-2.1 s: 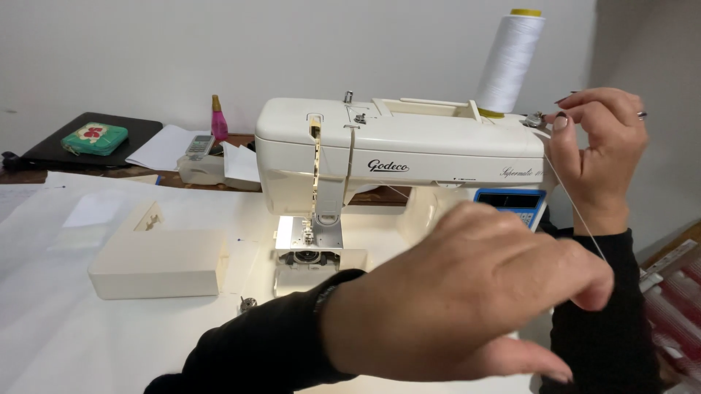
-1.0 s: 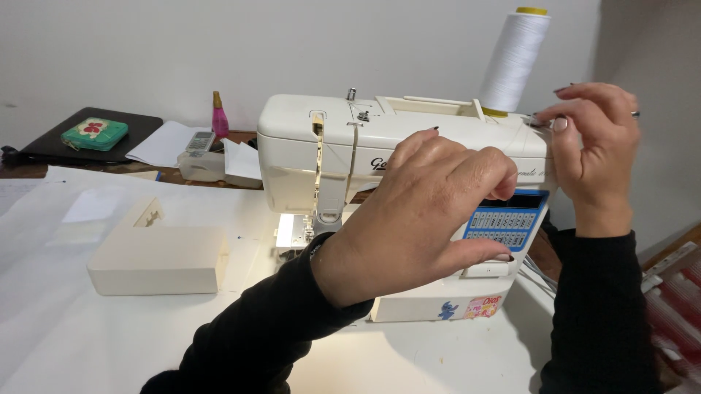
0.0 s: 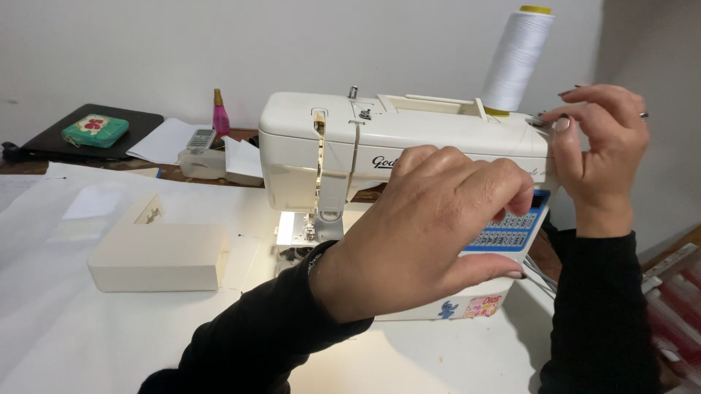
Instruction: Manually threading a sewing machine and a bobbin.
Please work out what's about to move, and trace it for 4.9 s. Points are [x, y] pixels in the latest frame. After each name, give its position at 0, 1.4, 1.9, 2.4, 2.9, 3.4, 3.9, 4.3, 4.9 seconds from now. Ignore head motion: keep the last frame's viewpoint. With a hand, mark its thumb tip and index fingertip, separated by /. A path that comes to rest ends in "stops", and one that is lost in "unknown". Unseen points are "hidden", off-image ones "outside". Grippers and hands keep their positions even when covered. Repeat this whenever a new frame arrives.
white thread strand: [524, 144] [526, 143] [514, 134] [513, 136] [551, 179] [513, 137] [508, 135] [513, 136] [501, 137]
left hand: [519, 279]/[515, 214] [525, 266]/[513, 200] [492, 231]/[485, 177] [493, 240]/[488, 186] [536, 313]/[547, 238] [494, 238]/[487, 181] [485, 230]/[477, 179] [490, 236]/[481, 188] [478, 224]/[466, 176]

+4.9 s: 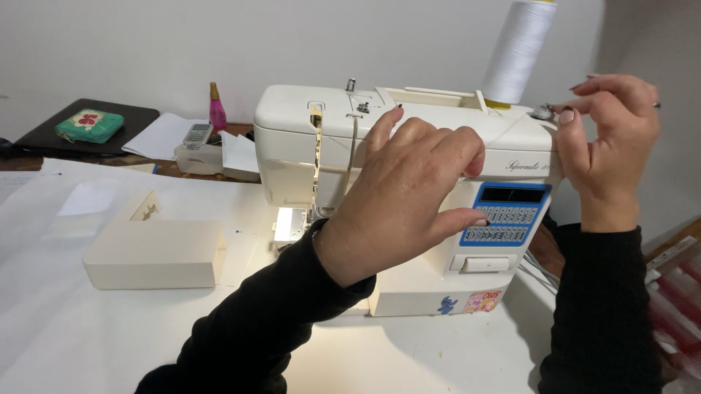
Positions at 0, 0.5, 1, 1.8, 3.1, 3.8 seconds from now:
white thread strand: [504, 132] [551, 189] [519, 181] [464, 167] [373, 227] [390, 243]
small metal bobbin: [541, 113] [536, 114] [554, 112] [578, 104] stops
left hand: [480, 221]/[468, 173] [547, 299]/[532, 240] [672, 388]/[675, 287] [329, 374]/[305, 323] [316, 336]/[291, 291] [452, 303]/[384, 253]
right hand: [568, 115]/[560, 116] [562, 115]/[546, 113] [570, 118]/[547, 112] [606, 105]/[566, 114] unknown

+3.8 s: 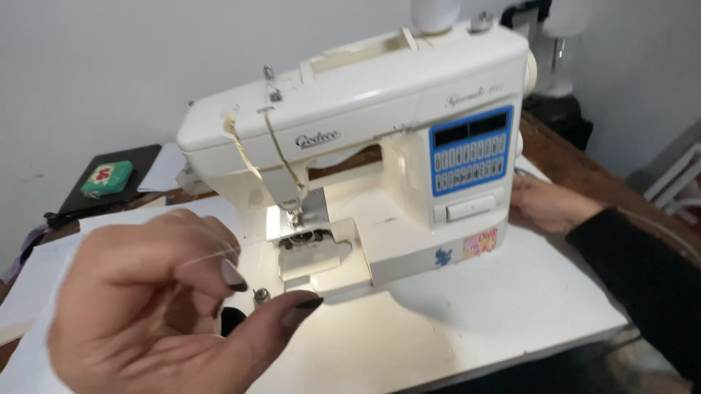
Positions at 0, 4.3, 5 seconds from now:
white thread strand: [208, 257] hidden [330, 172]
small metal bobbin: [481, 22] hidden [460, 64]
left hand: [296, 288]/[204, 267] [287, 219]/[245, 208] [272, 270]/[239, 253]
right hand: [489, 193]/[472, 197] [543, 188]/[538, 187] [472, 39]/[462, 55]

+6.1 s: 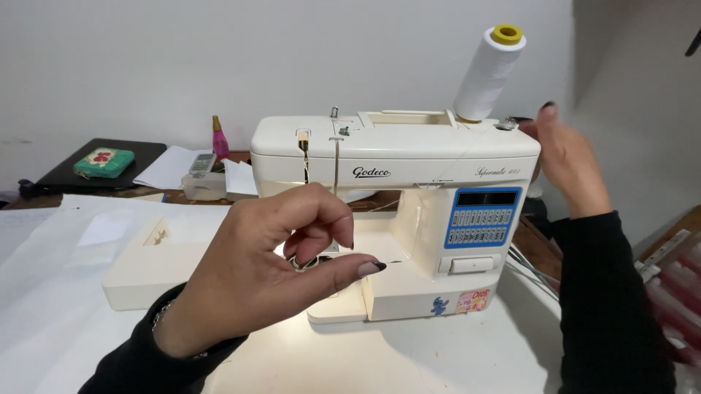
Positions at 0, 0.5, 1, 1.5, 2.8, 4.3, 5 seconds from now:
white thread strand: [405, 194] [414, 175] [411, 179] [417, 161] [431, 168] [423, 168] [425, 166]
left hand: [371, 270]/[343, 245] [364, 253]/[335, 235] [368, 256]/[333, 241] [369, 266]/[340, 235] [383, 295]/[350, 245] stops
right hand: [563, 103]/[530, 122] [590, 103]/[550, 115] [538, 113]/[517, 124] [528, 108]/[507, 121] [526, 114]/[511, 126] [522, 120]/[505, 123] [536, 119]/[518, 119]

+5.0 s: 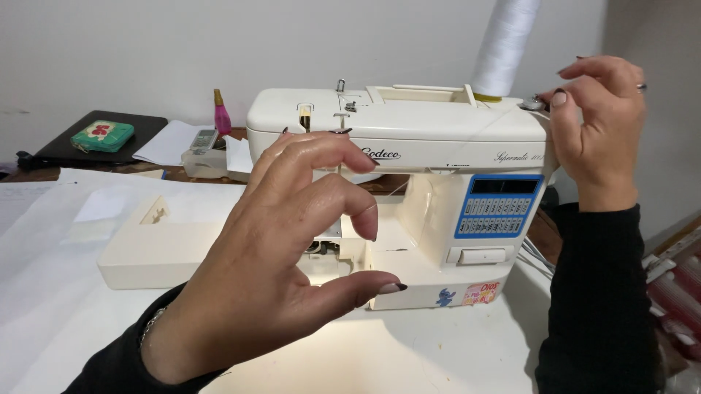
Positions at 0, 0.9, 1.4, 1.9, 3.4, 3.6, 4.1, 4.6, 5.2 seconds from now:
white thread strand: [452, 151] [453, 151] [449, 153] [448, 153] [461, 149] [487, 138] [494, 144] [483, 136] [486, 140]
left hand: [395, 291]/[352, 240] [390, 287]/[347, 237] [387, 284]/[348, 240] [385, 280]/[347, 235] [418, 292]/[368, 232] [496, 303]/[425, 231] [477, 302]/[406, 257] [464, 248]/[405, 210] [458, 250]/[414, 219]
right hand: [569, 103]/[547, 103] [567, 96]/[547, 100] [561, 100]/[533, 102] [556, 96]/[546, 108] [557, 97]/[540, 104] [558, 93]/[533, 104] [569, 97]/[542, 97] stops

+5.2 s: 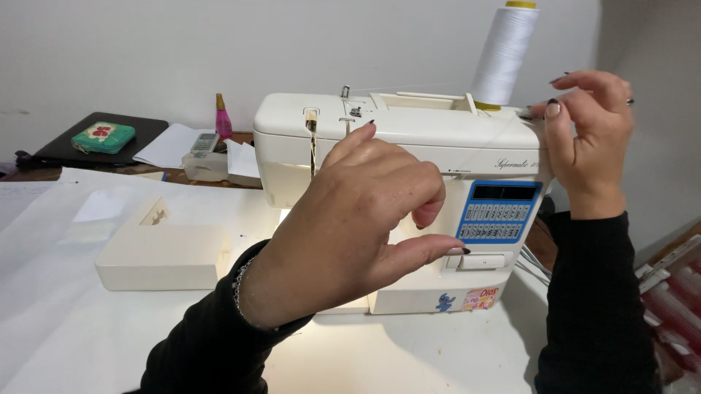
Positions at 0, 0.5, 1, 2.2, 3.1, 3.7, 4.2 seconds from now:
left hand: [455, 252]/[412, 222] [456, 260]/[412, 228] [452, 258]/[412, 225] [459, 264]/[421, 217] [458, 259]/[422, 215] [452, 254]/[419, 209] [453, 244]/[420, 200]
right hand: [558, 105]/[547, 118] [563, 108]/[547, 114] [554, 109]/[528, 107] [551, 107]/[531, 109] [560, 110]/[536, 108] [554, 109]/[531, 108] [556, 108]/[540, 119]

